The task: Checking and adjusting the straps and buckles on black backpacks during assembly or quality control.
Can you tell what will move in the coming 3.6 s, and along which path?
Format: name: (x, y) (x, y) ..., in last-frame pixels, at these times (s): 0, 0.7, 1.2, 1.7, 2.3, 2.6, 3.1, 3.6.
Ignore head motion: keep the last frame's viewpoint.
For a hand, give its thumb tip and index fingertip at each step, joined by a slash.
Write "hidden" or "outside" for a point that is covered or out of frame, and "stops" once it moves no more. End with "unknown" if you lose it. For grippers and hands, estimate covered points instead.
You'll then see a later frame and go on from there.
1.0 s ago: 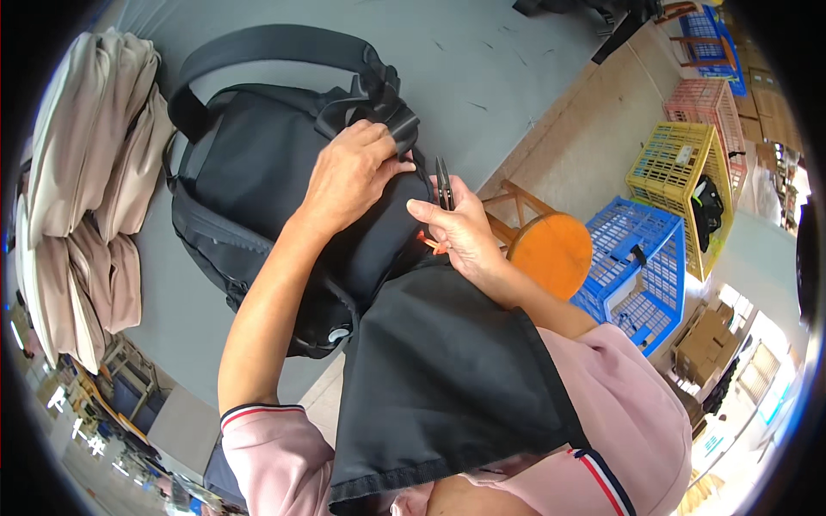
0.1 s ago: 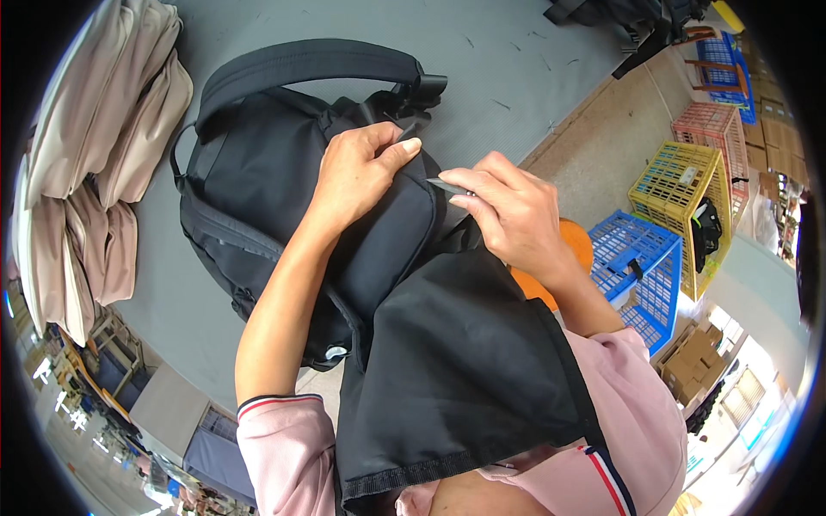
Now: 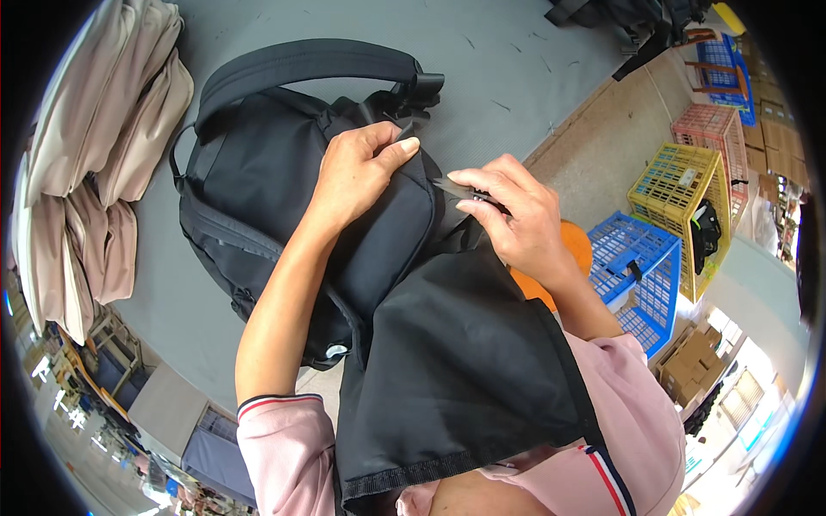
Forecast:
black backpack: (303, 206) (303, 199) (295, 218) (252, 247) (254, 252) (238, 213) (250, 224) (250, 213)
black thread snips with orange cord: (467, 193) (488, 166) (431, 94) (401, 115) (377, 53) outside (371, 53) (394, 59)
left hand: (410, 144)/(396, 158) (381, 177)/(405, 159) (376, 214)/(397, 194) (402, 194)/(344, 177) (374, 120)/(351, 109) (323, 73)/(317, 61) (357, 114)/(340, 92) (354, 121)/(334, 96)
right hand: (464, 203)/(459, 183) (462, 165)/(462, 138) (413, 115)/(399, 108) (360, 129)/(390, 141) (357, 65)/(361, 47) (380, 23)/outside (384, 60)/(360, 25) (402, 75)/(386, 32)

